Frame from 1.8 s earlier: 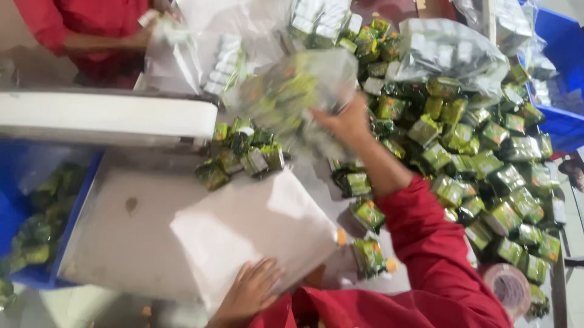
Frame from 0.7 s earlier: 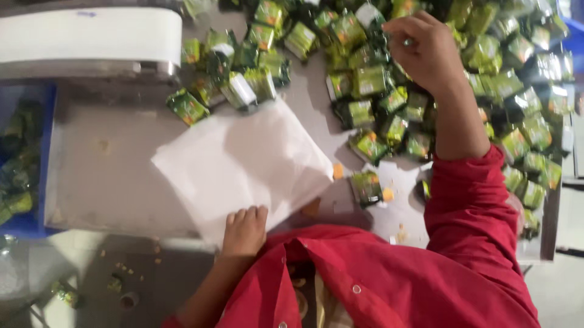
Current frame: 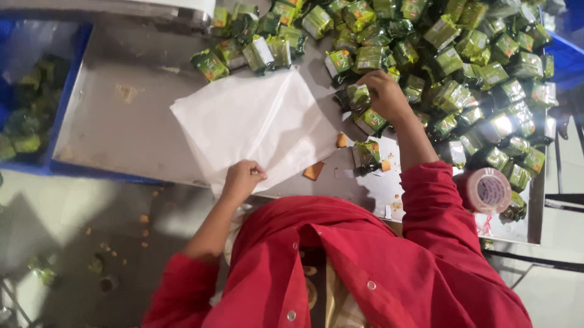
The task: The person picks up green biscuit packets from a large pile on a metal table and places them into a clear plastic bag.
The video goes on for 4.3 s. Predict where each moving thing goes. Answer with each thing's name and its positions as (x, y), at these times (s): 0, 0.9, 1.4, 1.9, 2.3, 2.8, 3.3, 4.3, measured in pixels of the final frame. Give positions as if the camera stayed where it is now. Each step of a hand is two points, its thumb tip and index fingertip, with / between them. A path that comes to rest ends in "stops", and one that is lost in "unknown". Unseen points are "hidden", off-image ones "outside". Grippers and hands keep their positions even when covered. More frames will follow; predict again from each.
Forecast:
clear plastic bag: (254, 128) (251, 122) (249, 128) (248, 130) (261, 121) (260, 124) (268, 121) (261, 124)
pair of green biscuit packets: (355, 97) (337, 69) (359, 123) (283, 120) (266, 153) (289, 86) (283, 98) (283, 98)
bunch of green biscuit packets: (366, 155) (366, 155) (366, 155) (366, 155) (366, 155) (366, 155) (373, 146) (369, 71)
left hand: (265, 176)/(261, 172) (266, 155)/(262, 156) (263, 153)/(257, 150) (260, 176)/(260, 173) (255, 154)/(259, 134) (282, 193)/(294, 159) (267, 183)/(272, 155) (264, 195)/(268, 167)
right hand: (369, 97)/(358, 83) (338, 88)/(338, 49) (356, 143)/(363, 117) (294, 139)/(296, 107) (283, 158)/(278, 138) (275, 115)/(273, 106) (367, 143)/(357, 137) (385, 82)/(392, 67)

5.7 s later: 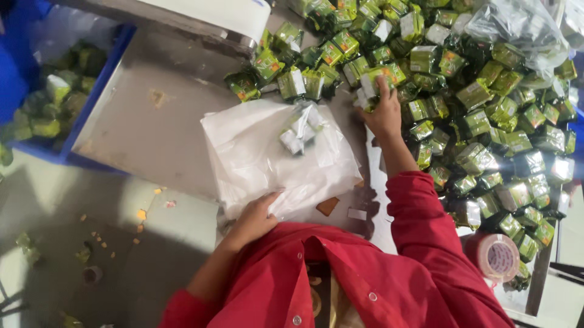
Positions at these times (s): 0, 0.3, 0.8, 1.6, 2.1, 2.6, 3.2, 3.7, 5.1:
clear plastic bag: (279, 157) (280, 153) (275, 149) (275, 152) (261, 147) (267, 141) (269, 145) (269, 140) (261, 141)
bunch of green biscuit packets: (377, 86) (384, 99) (294, 129) (282, 120) stops
pair of green biscuit packets: (302, 83) (302, 83) (302, 83) (302, 83) (275, 71) (312, 146) (301, 155) (300, 141) (307, 135)
left hand: (272, 215)/(280, 188) (279, 206)/(287, 178) (267, 206)/(275, 174) (258, 208)/(264, 183) (255, 202)/(263, 175) (260, 198)/(267, 174) (252, 191)/(256, 157) (264, 190)/(274, 159) (264, 193)/(274, 163)
right hand: (361, 108)/(382, 74) (380, 107)/(403, 84) (257, 170)/(254, 145) (308, 110)/(321, 101) (270, 87)/(280, 60) (324, 156)/(314, 130) (293, 164)/(297, 146) (301, 153)/(308, 137) (286, 159)/(285, 147)

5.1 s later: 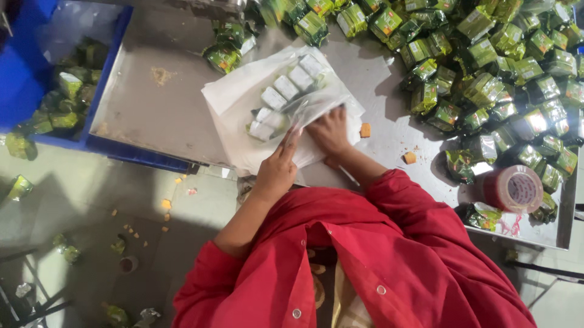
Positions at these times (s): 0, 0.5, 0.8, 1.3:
clear plastic bag: (281, 108) (284, 115) (298, 122) (296, 123)
pair of green biscuit packets: (327, 102) (340, 97) (343, 109) (343, 109)
green biscuit packet: hidden (300, 39) (300, 39) (302, 24)
left hand: (289, 162)/(297, 127) (289, 181)/(304, 157) (290, 186)/(301, 170) (295, 184)/(305, 167)
right hand: (307, 128)/(305, 116) (337, 121)/(335, 114) (322, 54)/(329, 44) (302, 43)/(298, 24)

